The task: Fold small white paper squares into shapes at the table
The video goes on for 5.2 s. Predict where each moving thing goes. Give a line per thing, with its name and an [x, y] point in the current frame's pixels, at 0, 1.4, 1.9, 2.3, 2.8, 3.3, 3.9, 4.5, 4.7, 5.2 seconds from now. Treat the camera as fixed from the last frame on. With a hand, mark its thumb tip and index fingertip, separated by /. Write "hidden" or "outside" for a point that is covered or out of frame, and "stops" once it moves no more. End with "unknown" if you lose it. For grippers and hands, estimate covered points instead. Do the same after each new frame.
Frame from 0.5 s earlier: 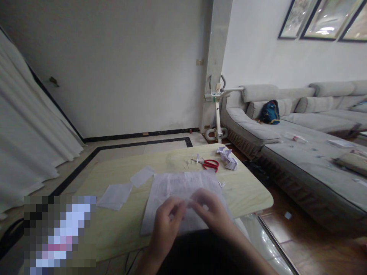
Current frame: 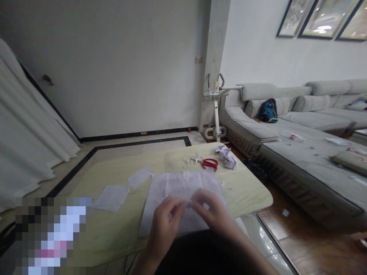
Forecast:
left hand: [184, 203]/[187, 208] [181, 203]/[185, 208] [182, 202]/[185, 207] [182, 202]/[184, 207] [182, 200]/[183, 206] [178, 196]/[179, 201] [184, 201]/[183, 200] [182, 201]/[183, 203] [182, 200]/[182, 202] [182, 200]/[183, 206]

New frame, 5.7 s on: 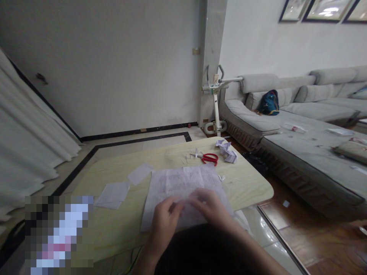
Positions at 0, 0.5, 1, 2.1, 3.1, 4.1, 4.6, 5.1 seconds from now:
left hand: [184, 199]/[185, 204] [185, 199]/[189, 205] [182, 197]/[186, 200] [187, 202]/[189, 204] [188, 201]/[190, 208] [189, 204]/[189, 212] [182, 199]/[180, 210] [180, 199]/[180, 215]
right hand: [187, 199]/[189, 205] [191, 201]/[187, 193] [191, 199]/[190, 190] [191, 198]/[187, 195] [188, 196]/[193, 202] [190, 195]/[195, 204] [186, 199]/[189, 203] [189, 199]/[192, 207]

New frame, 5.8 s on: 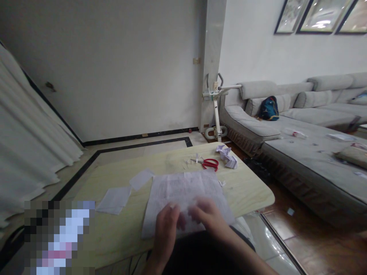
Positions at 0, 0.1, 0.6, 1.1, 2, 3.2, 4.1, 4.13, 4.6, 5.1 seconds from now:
small folded white paper square: [184, 209] [185, 208] [187, 209] [189, 208] [190, 206] [191, 204] [187, 203] [188, 204] [189, 204] [190, 207]
left hand: [177, 203]/[178, 220] [180, 205]/[181, 219] [183, 205]/[184, 219] [188, 211]/[190, 205] [189, 208]/[191, 206] [187, 208]/[186, 203] [184, 207]/[186, 204] [184, 207]/[187, 204] [183, 205]/[187, 205] [184, 208]/[188, 209]
right hand: [188, 206]/[192, 217] [189, 206]/[192, 217] [192, 202]/[197, 218] [191, 207]/[198, 217] [189, 204]/[191, 211] [192, 205]/[189, 204] [192, 206]/[192, 209] stops

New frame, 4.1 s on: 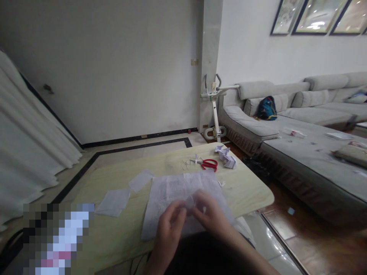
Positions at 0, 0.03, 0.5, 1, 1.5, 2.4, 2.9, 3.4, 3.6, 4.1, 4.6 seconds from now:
small folded white paper square: [190, 204] [191, 205] [192, 204] [193, 207] [193, 208] [191, 212] [193, 212] [194, 206] stops
left hand: [187, 208]/[189, 204] [187, 208]/[189, 205] [186, 205]/[190, 206] [187, 208]/[191, 209] [190, 209]/[193, 210] [193, 212]/[195, 212] [192, 210]/[196, 218] [187, 208]/[191, 206] [188, 211]/[193, 206] stops
right hand: [195, 206]/[195, 210] [195, 206]/[195, 210] [193, 206]/[196, 209] [191, 208]/[196, 209] [190, 210]/[196, 210] [192, 214]/[191, 212] [195, 214]/[192, 211] [196, 208]/[193, 206] [198, 209]/[193, 204] stops

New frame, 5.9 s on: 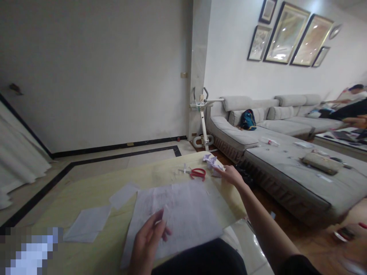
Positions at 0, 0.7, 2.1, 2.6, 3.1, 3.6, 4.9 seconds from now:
small folded white paper square: [165, 215] [171, 212] [168, 215] [171, 219] [173, 219] stops
white origami assembly: [218, 165] [204, 181] hidden [183, 209] [184, 210] [184, 211] [182, 215]
left hand: [165, 218]/[168, 213] [167, 216]/[166, 206] [166, 221]/[167, 222] [168, 222]/[168, 223] [170, 220]/[170, 223] [171, 221]/[172, 221] [172, 223]/[173, 223]
right hand: [216, 167]/[222, 173] [205, 179]/[200, 176] unknown

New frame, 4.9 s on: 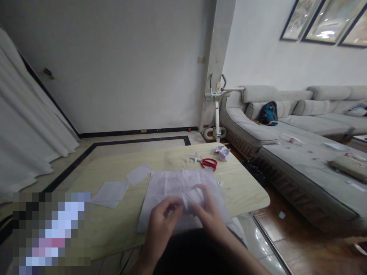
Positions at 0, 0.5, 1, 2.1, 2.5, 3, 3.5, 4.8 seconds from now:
white origami assembly: [194, 199] [191, 201] [191, 200] [180, 199] [188, 194] [187, 198] stops
left hand: [183, 204]/[184, 204] [183, 205]/[183, 205] [186, 205]/[188, 199] [179, 199]/[179, 194] [180, 200]/[184, 194] [185, 200]/[182, 189] [188, 202]/[184, 190] [186, 200]/[178, 190]
right hand: [191, 202]/[192, 191] [194, 203]/[191, 194] [194, 205]/[190, 193] [190, 207]/[193, 184] [188, 201]/[191, 191] [193, 201]/[189, 193] [194, 199]/[187, 195] [194, 206]/[190, 200]

